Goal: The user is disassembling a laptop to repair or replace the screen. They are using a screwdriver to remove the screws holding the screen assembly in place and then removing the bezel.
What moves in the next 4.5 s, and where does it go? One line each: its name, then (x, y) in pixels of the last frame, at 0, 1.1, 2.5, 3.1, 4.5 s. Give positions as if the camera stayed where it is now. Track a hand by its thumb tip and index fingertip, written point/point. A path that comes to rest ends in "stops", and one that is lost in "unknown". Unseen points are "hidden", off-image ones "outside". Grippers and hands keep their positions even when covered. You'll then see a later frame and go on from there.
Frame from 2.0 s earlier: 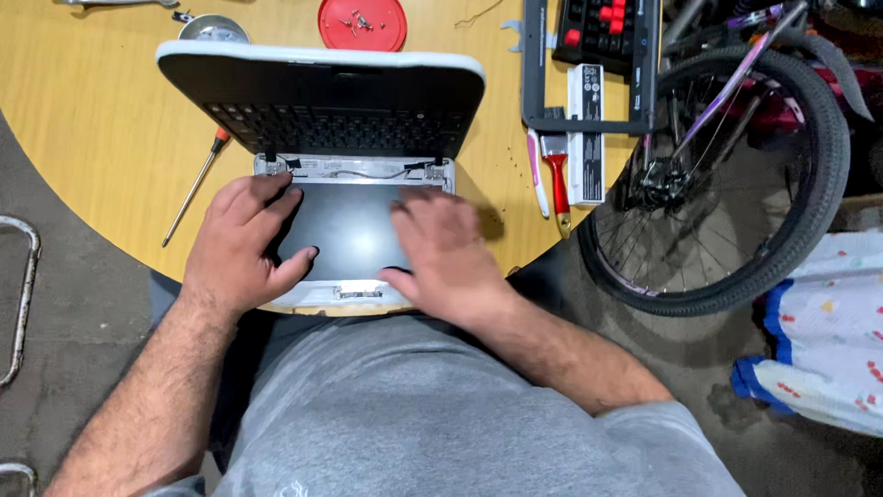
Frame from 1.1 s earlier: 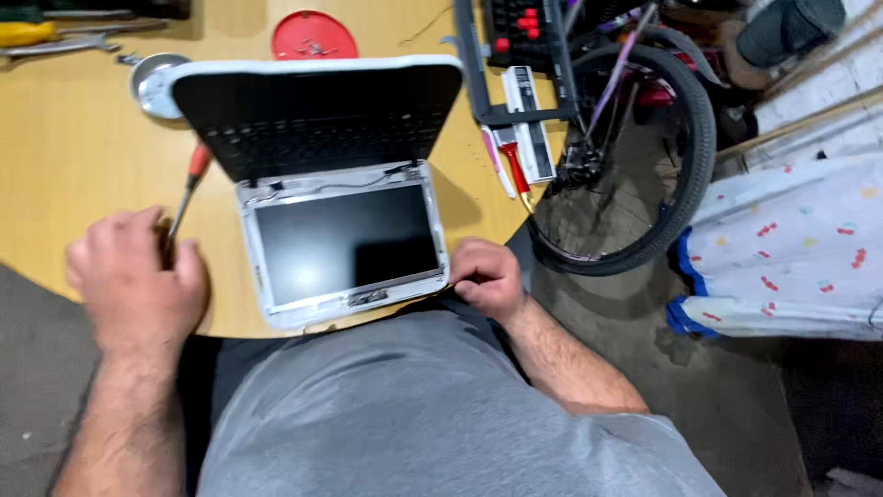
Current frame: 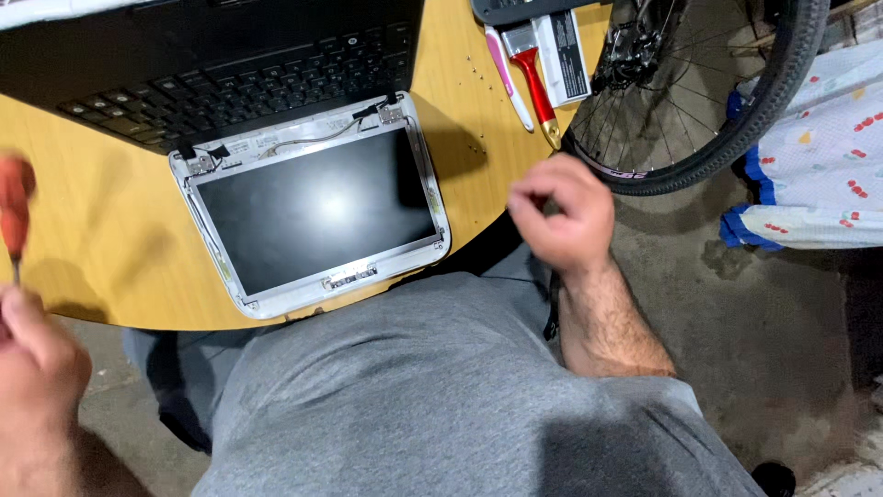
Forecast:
orange-handled screwdriver: (15, 251) (632, 200) (494, 289) (482, 299) (483, 331)
tiny screw: hidden (488, 159) (330, 295) (299, 287) (301, 314)
left hand: (20, 286)/(26, 225) (189, 291)/(190, 299) (332, 297)/(333, 290) (292, 293)/(294, 287) (302, 309)/(306, 303)
right hand: (511, 194)/(513, 199) (669, 196)/(681, 194) (547, 285)/(552, 261) (538, 308)/(540, 278) (544, 351)/(549, 313)

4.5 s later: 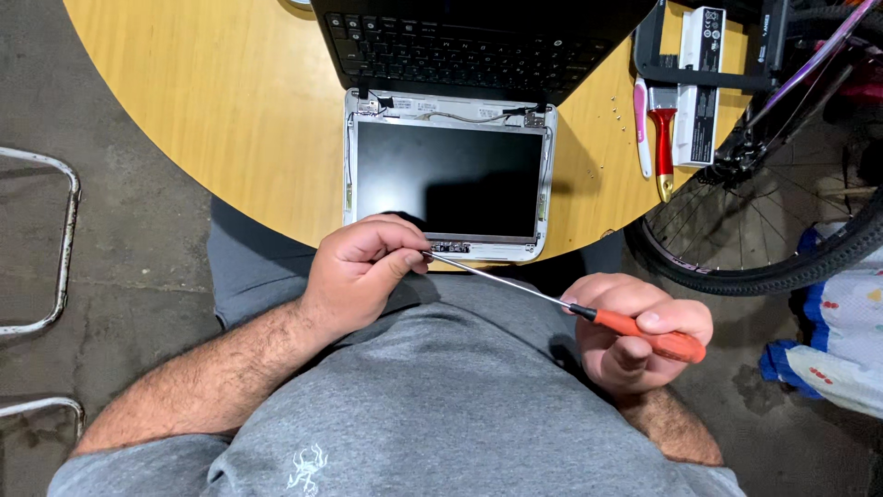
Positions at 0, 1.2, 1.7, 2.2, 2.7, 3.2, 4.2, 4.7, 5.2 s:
orange-handled screwdriver: (596, 316) (716, 308) (678, 277) (655, 268) (647, 264) (630, 255) (631, 248) (618, 228) (615, 235)
tiny screw: (426, 253) (548, 252) (562, 232) (547, 228) (544, 226) (545, 225) hidden hidden hidden
left hand: (418, 253)/(423, 249) (441, 278)/(458, 247) (490, 257)/(511, 248) (496, 251)/(509, 246) (494, 255)/(508, 250) (494, 256)/(511, 247) (506, 250)/(538, 190) (396, 206)/(392, 188) (396, 205)/(392, 189)
right hand: (642, 356)/(652, 327) (770, 353)/outside (704, 311)/(824, 319) (680, 298)/(784, 297) (670, 293)/(767, 291) (652, 286)/(736, 269) (625, 273)/(709, 258) (659, 268)/(687, 241) (630, 260)/(677, 243)

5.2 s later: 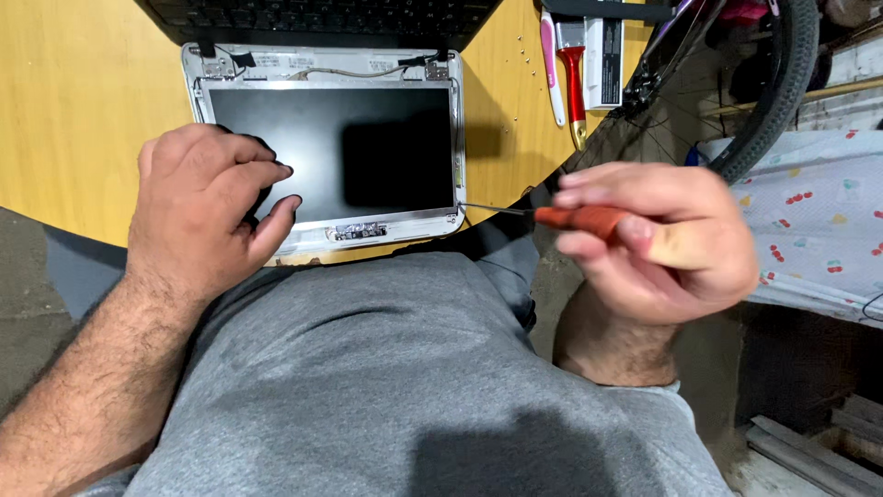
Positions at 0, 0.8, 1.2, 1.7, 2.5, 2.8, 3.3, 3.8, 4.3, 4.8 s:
orange-handled screwdriver: (549, 215) (552, 216) (558, 225) (559, 215) (559, 215) (557, 217) (544, 217) (565, 222) (573, 248) (477, 235)
left hand: (293, 193)/(283, 175) (293, 193)/(281, 178) (294, 191)/(283, 178) (295, 194)/(284, 179) (296, 195)/(283, 178) (295, 195)/(284, 180) (298, 195)/(285, 179) (297, 195)/(284, 180) (293, 195)/(281, 179) (319, 237)/(290, 198)
right hand: (566, 238)/(617, 224) (601, 250)/(631, 230) (599, 262)/(637, 242) (576, 245)/(649, 233) (580, 235)/(646, 222) (577, 242)/(638, 233) (556, 242)/(612, 236) (597, 237)/(679, 230) (534, 243)/(535, 229) (462, 223)/(459, 212)

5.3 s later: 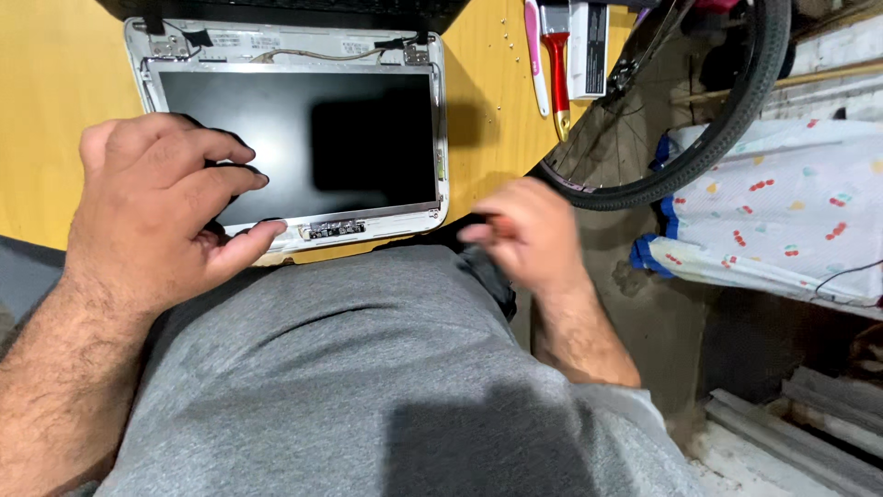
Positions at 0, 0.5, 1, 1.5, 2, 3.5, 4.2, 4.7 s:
orange-handled screwdriver: (499, 225) (624, 206) (611, 203) (598, 285) (564, 294) (555, 305) (542, 300) (544, 290)
tiny screw: hidden hidden (511, 114) (388, 251) (346, 269) (344, 276) (350, 285) (347, 287)
left hand: (282, 221)/(254, 190) (285, 225)/(260, 192) (281, 224)/(259, 191) (333, 273)/(342, 223) (348, 278)/(358, 256) (343, 271)/(346, 263) (349, 283)/(347, 281) (344, 290)/(346, 287)
right hand: (465, 234)/(473, 215) (663, 252)/(663, 205) (639, 242)/(640, 200) (716, 334)/(657, 288) (676, 339)/(616, 293) (656, 354)/(602, 301) (544, 327)/(698, 274) (611, 310)/(711, 304)

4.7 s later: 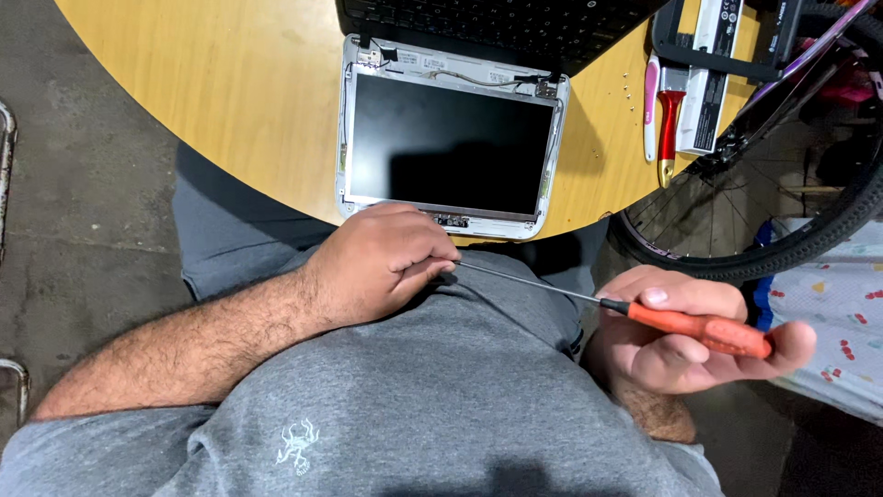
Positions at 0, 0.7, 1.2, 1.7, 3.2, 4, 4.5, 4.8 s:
orange-handled screwdriver: (628, 308) (693, 267) (636, 169) (464, 57) (386, 25) outside outside outside
tiny screw: (455, 262) (490, 242) (429, 143) (320, 61) (288, 50) (203, 33) hidden hidden
left hand: (453, 263)/(453, 263) (373, 180)/(360, 132) (371, 180)/(356, 118) (373, 178)/(355, 121) (372, 185)/(350, 128) (343, 127)/(334, 46) (355, 61)/(346, 77) (294, 28)/(313, 17)
right hand: (693, 339)/(805, 347) (785, 294)/(882, 265) (715, 186)/(879, 142) (527, 75)/outside (436, 27)/outside outside outside outside

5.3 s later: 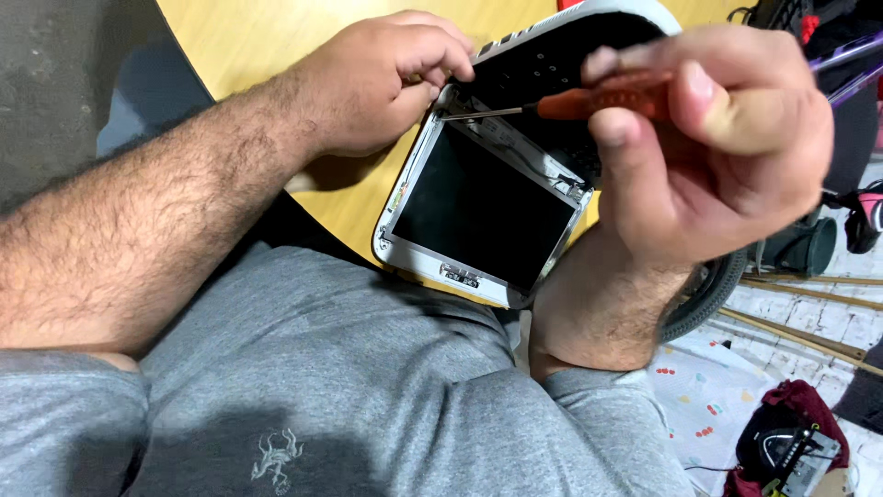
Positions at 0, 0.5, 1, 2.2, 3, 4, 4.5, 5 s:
orange-handled screwdriver: (546, 106) (534, 101) (549, 120) (551, 111) (565, 108) (549, 114) (562, 120) (601, 151)
left hand: (425, 76)/(463, 81) (420, 70)/(455, 60) (425, 69)/(458, 78) (424, 107)/(452, 100) (447, 119)/(445, 117) (423, 90)/(458, 76) (410, 85)/(470, 81) (417, 90)/(477, 78)
right hand: (627, 103)/(681, 88) (629, 91)/(683, 84) (583, 130)/(675, 127) (622, 120)/(676, 108) (602, 107)/(662, 96) (571, 106)/(662, 94) (567, 116)/(671, 112) (589, 154)/(705, 152)

